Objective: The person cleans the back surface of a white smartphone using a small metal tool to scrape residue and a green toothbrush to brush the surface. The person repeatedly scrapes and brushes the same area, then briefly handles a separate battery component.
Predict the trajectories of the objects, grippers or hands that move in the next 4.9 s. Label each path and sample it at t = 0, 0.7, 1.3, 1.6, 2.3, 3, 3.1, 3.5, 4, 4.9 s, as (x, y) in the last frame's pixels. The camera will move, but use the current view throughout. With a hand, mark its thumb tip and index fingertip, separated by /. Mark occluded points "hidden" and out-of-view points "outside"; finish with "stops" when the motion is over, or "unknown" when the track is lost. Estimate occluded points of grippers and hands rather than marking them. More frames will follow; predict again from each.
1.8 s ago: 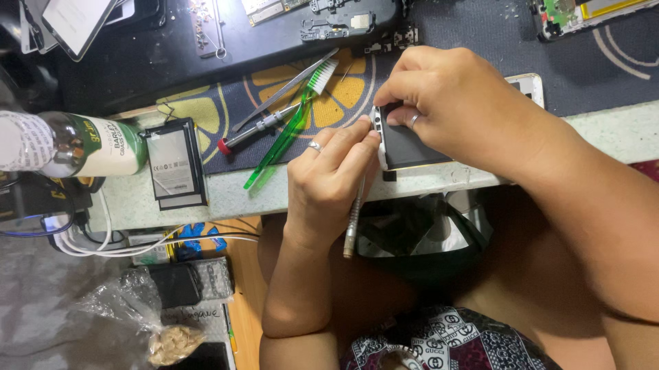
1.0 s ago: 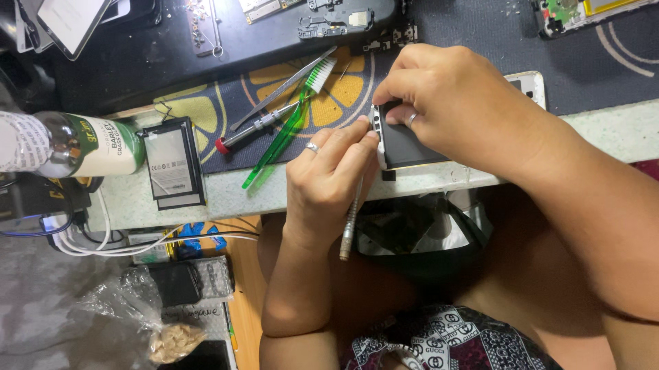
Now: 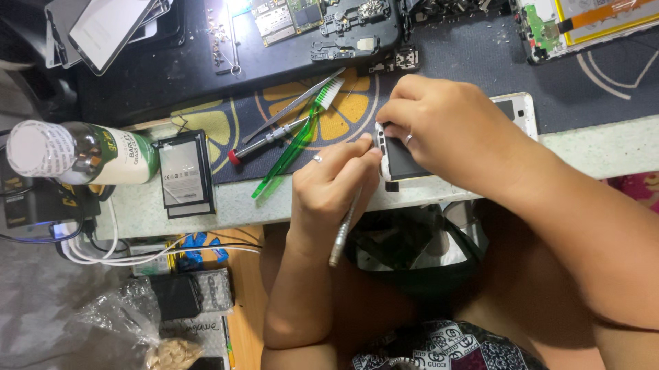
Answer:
white smartphone frame: (443, 142) (492, 132) (471, 136) (437, 149) (451, 143) (451, 143) (451, 143) (451, 143) (452, 153) (460, 170)
metal craft knife: (348, 214) (356, 217) (357, 212) (357, 213) (345, 211) (340, 204) (329, 201) (312, 193) (322, 187) (363, 197)
left hand: (377, 158)/(375, 149) (381, 169)/(374, 167) (378, 166)/(375, 159) (378, 167)/(375, 158) (375, 161)/(370, 161) (373, 161)/(368, 160) (369, 158)/(361, 154) (369, 156)/(356, 147) (361, 149)/(354, 140) (390, 150)/(384, 147)
right hand: (398, 132)/(386, 120) (388, 136)/(393, 127) (390, 120)/(397, 108) (409, 104)/(416, 91) (420, 268)/(418, 254) (409, 259)/(407, 248) (404, 261)/(412, 249) (472, 196)/(464, 132) (490, 198)/(486, 145) (497, 219)/(477, 163)

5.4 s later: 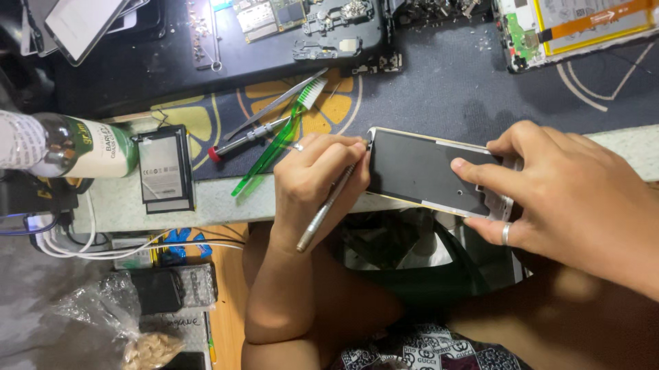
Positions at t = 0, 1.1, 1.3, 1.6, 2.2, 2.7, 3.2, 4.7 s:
white smartphone frame: (441, 175) (436, 176) (435, 178) (437, 178) (438, 179) (409, 136) (412, 143) (395, 153)
metal craft knife: (333, 197) (327, 199) (326, 196) (329, 194) (333, 199) (280, 190) (355, 319) (310, 202)
left hand: (365, 152)/(358, 153) (363, 153)/(354, 155) (369, 154)/(358, 156) (368, 155)/(359, 155) (376, 158)/(366, 155) (318, 151)/(304, 137) (393, 308)/(414, 279) (330, 165)/(329, 154)
right hand: (481, 224)/(464, 169) (475, 227)/(459, 168) (475, 227)/(458, 168) (478, 229)/(458, 169) (476, 228)/(459, 170) (443, 191)/(445, 127) (454, 272)/(429, 249) (407, 238)/(384, 162)

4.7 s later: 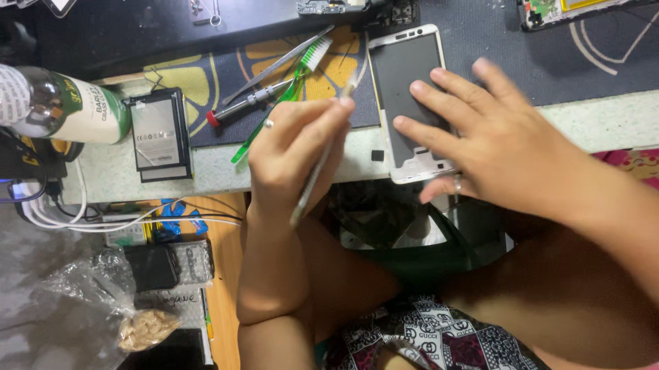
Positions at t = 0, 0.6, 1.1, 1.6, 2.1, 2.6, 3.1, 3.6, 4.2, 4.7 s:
white smartphone frame: (414, 103) (403, 117) (405, 117) (404, 116) (409, 115) (413, 116) stops
metal craft knife: (322, 157) (299, 207) (295, 218) (295, 217) (308, 208) (316, 203) (313, 206) (315, 204) (323, 188) (317, 195)
left hand: (343, 119)/(345, 102) (334, 165)/(324, 161) (325, 187)/(316, 182) (324, 186)/(316, 184) (336, 172)/(329, 171) (344, 168)/(338, 165) (340, 167)/(334, 165) (339, 162)/(335, 162) (350, 160)/(344, 154) (352, 158)/(347, 151)
right hand: (419, 199)/(398, 118) (384, 206)/(385, 120) (386, 198)/(387, 121) stops

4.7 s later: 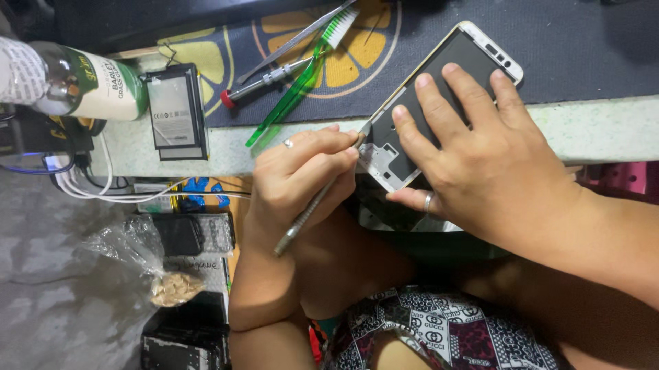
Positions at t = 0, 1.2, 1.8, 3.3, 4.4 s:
metal craft knife: (321, 194) (303, 195) (305, 195) (315, 195) (307, 202)
left hand: (363, 154)/(357, 148) (343, 161)/(332, 159) (343, 159)/(332, 158) (352, 155)/(342, 156) (345, 161)/(337, 162)

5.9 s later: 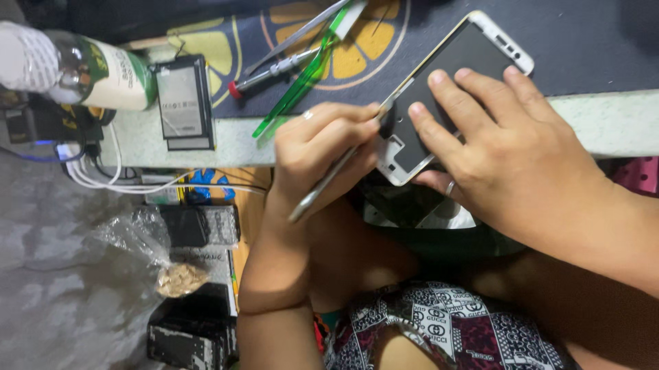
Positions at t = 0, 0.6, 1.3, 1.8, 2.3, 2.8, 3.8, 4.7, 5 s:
metal craft knife: (338, 166) (329, 172) (344, 157) (354, 152) (369, 136) (369, 131) (369, 129) (382, 117) (396, 110)
left hand: (378, 137)/(369, 125) (373, 135)/(361, 131) (382, 126)/(373, 118) (395, 115)/(386, 108) (404, 100)/(399, 98) (408, 99)/(400, 97) (410, 93)/(400, 94) (427, 79)/(423, 75) (435, 77)/(435, 70)
right hand: (432, 177)/(419, 108) (435, 180)/(421, 109) (434, 185)/(433, 107) (437, 182)/(429, 106) (437, 183)/(432, 109) (438, 181)/(431, 111) (440, 181)/(433, 110) (460, 168)/(447, 105) (463, 170)/(447, 110)

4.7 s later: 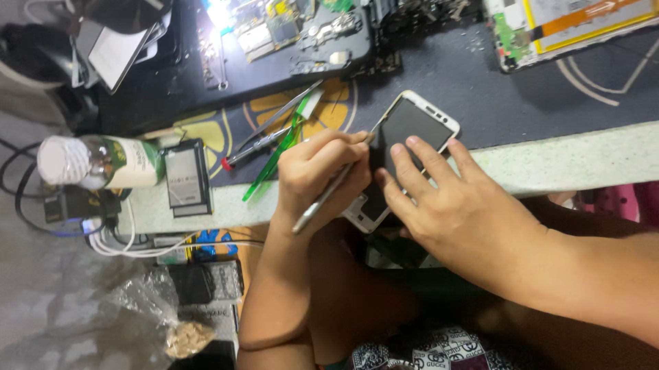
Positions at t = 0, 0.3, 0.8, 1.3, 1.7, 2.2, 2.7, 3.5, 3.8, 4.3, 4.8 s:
metal craft knife: (334, 182) (347, 174) (343, 175) (347, 174) (351, 166) (357, 160) (347, 154) (345, 144) (344, 143) (342, 148) (339, 147)
left hand: (367, 149)/(359, 149) (377, 145)/(371, 142) (377, 141)/(371, 140) (381, 139)/(375, 138) (384, 135)/(377, 132) (383, 135)/(380, 129) (379, 128)/(374, 122) (377, 127)/(371, 119) stops
right hand: (408, 217)/(388, 167) (413, 217)/(392, 169) (413, 220)/(393, 173) (414, 219)/(407, 187) (411, 226)/(408, 187) (411, 219)/(403, 181) (410, 220)/(391, 176) (407, 227)/(389, 178) stops

